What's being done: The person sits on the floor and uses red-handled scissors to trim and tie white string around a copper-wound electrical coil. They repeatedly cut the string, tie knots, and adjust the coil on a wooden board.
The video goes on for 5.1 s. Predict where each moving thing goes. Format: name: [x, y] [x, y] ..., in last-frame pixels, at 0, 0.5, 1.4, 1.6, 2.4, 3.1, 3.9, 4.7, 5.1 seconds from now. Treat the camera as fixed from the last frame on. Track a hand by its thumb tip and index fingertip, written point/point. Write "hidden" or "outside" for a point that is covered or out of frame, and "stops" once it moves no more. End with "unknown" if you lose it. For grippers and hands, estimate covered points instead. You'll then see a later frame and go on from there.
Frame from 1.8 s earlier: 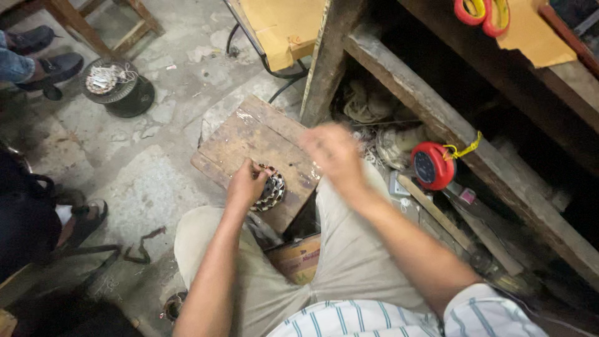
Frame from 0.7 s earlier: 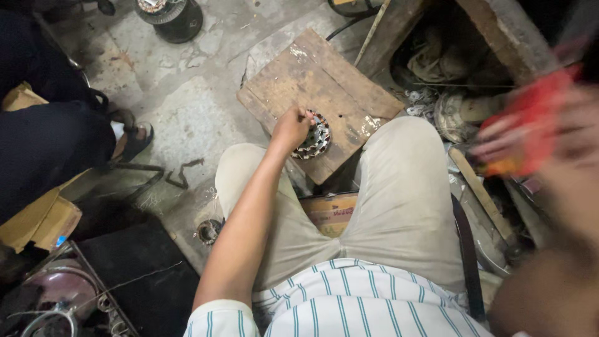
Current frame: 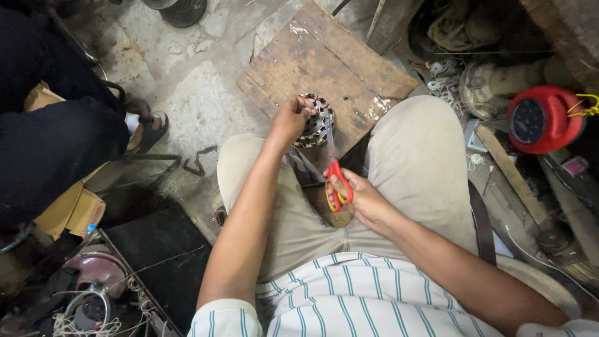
red-handled scissors: [335, 172] [334, 167] [336, 159] [335, 158] [332, 155] [337, 158] [352, 118] [326, 66] [326, 66]
left hand: [308, 111]/[309, 107] [310, 112]/[312, 108] [311, 113]/[313, 112] [310, 114]/[312, 113] [309, 115]/[311, 114] [310, 117]/[312, 117] [302, 101]/[297, 92] [305, 84]/[311, 81] [303, 84]/[311, 80]
right hand: [335, 177]/[326, 178] [333, 170]/[324, 170] [332, 167]/[325, 165] [333, 165]/[323, 162] [330, 162]/[321, 159] [333, 165]/[325, 165] [346, 140]/[365, 118] [328, 96]/[324, 84] [331, 92]/[327, 89]

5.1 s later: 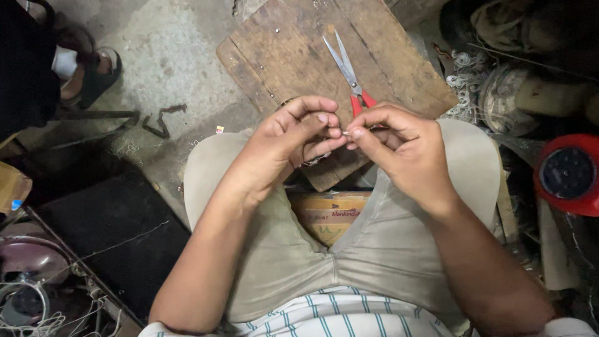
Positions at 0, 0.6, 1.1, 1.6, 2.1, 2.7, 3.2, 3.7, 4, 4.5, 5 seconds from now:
red-handled scissors: [355, 88] [355, 88] [355, 88] [355, 88] [355, 88] [355, 88] [355, 88] [355, 88] [355, 88] [354, 98] [375, 166]
short piece of white string: [345, 133] [356, 130] [358, 129] [351, 124] [351, 124] [348, 126] [350, 129] [344, 117] [342, 112] [330, 108] [315, 94]
left hand: [320, 118]/[331, 108] [343, 138]/[343, 124] [343, 137]/[348, 129] [338, 134]/[344, 124] [340, 135]/[347, 126] [341, 136]/[344, 127] [343, 142]/[335, 133] [334, 127]/[332, 124] [329, 122]/[333, 120] [322, 118]/[321, 115] [301, 103]/[309, 97]
right hand: [357, 134]/[352, 126] [371, 122]/[358, 127] [375, 116]/[360, 128] [352, 137]/[357, 125] [354, 135]/[361, 124] [353, 134]/[359, 125] [351, 139]/[359, 133] [366, 122]/[374, 119] [360, 126]/[370, 113] [365, 132]/[378, 96] [402, 210]/[363, 186]

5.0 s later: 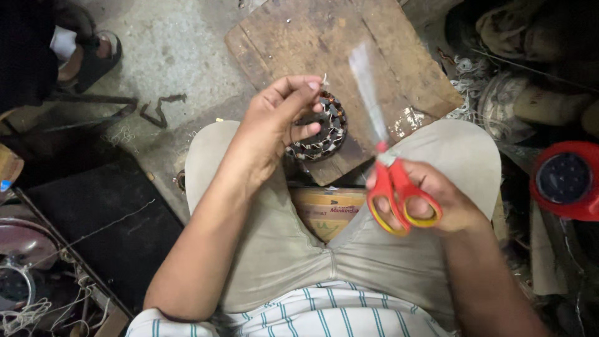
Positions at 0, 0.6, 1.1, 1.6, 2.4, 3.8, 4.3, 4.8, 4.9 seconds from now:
red-handled scissors: [384, 153] [352, 159] [354, 155] [354, 155] [354, 155] [358, 158] [364, 165] [354, 155] [354, 154]
left hand: [311, 88]/[318, 83] [307, 83]/[316, 76] [309, 85]/[316, 77] [307, 86]/[315, 78] [310, 84]/[316, 78] [308, 89]/[322, 71] [313, 97]/[321, 94] [313, 86]/[309, 79] [312, 86]/[308, 79]
right hand: [407, 197]/[368, 174] [367, 204]/[345, 189] [371, 194]/[347, 181] [373, 196]/[349, 181] [373, 195]/[350, 182] [372, 205]/[351, 177] [395, 212]/[355, 188] [368, 196]/[345, 172] [377, 198]/[343, 174]

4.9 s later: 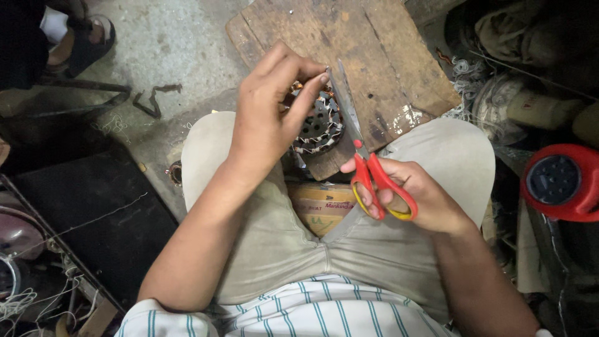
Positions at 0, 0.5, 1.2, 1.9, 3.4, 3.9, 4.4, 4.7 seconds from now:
red-handled scissors: [360, 149] [357, 148] [347, 148] [359, 148] [380, 134] [382, 145] [364, 150] [435, 99]
left hand: [321, 79]/[317, 71] [318, 81]/[315, 71] [318, 79]/[316, 75] [321, 84]/[315, 76] [329, 84]/[322, 89] [336, 112]/[326, 119] [310, 79]/[323, 112] [318, 89]/[328, 113]
right hand: [381, 194]/[346, 170] [366, 196]/[350, 169] [351, 200]/[336, 166] [353, 183]/[353, 166] [448, 157]/[374, 172] [452, 168]/[375, 186] [420, 163]/[353, 167] [469, 123]/[406, 123]

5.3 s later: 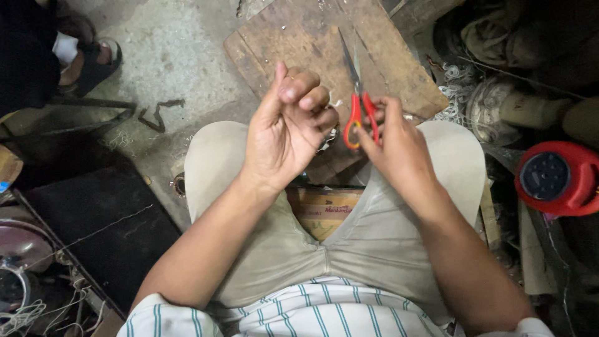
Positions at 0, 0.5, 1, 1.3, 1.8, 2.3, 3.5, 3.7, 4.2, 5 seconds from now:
red-handled scissors: [358, 92] [352, 79] [355, 82] [387, 59] [383, 133] [373, 140] [403, 87] [370, 101] [357, 87] [357, 87]
left hand: [273, 67]/[283, 95] [274, 68]/[288, 91] [275, 69]/[291, 70] [285, 64]/[306, 33] [299, 73]/[301, 29] [300, 74]/[314, 31] [309, 85]/[316, 46] [313, 83]/[316, 43] [333, 95]/[341, 59] [331, 95]/[334, 56]
right hand: [358, 130]/[376, 105] [354, 115]/[371, 87] [358, 122]/[370, 87] [380, 115]/[368, 90] [439, 169]/[380, 166] [427, 174]/[375, 171] [381, 112]/[396, 91] [368, 122]/[388, 100] [354, 110]/[356, 96] [342, 146]/[346, 142]

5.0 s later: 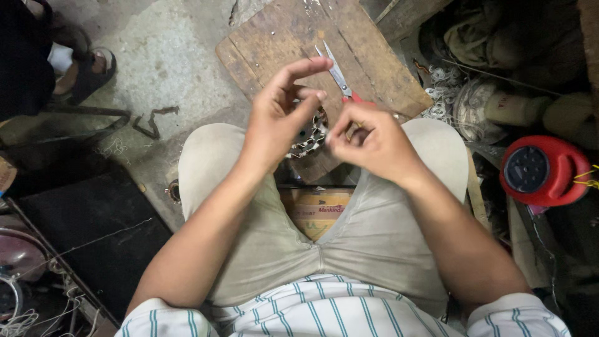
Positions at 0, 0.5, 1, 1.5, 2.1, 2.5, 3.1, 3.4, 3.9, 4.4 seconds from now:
left hand: [319, 97]/[321, 61] [327, 101]/[333, 75] [330, 101]/[331, 71] [327, 99]/[332, 73] [331, 106]/[342, 87] [329, 108]/[341, 90] [318, 115]/[325, 104] [316, 114]/[323, 109] [331, 127]/[325, 123] [320, 112]/[319, 104]
right hand: [331, 146]/[336, 142] [344, 111]/[349, 95] [341, 119]/[349, 110] [359, 98]/[374, 72] [342, 114]/[346, 104] [343, 110]/[351, 100] [342, 103]/[342, 82] [338, 111]/[336, 83] [354, 88]/[359, 65] [359, 104]/[362, 81]

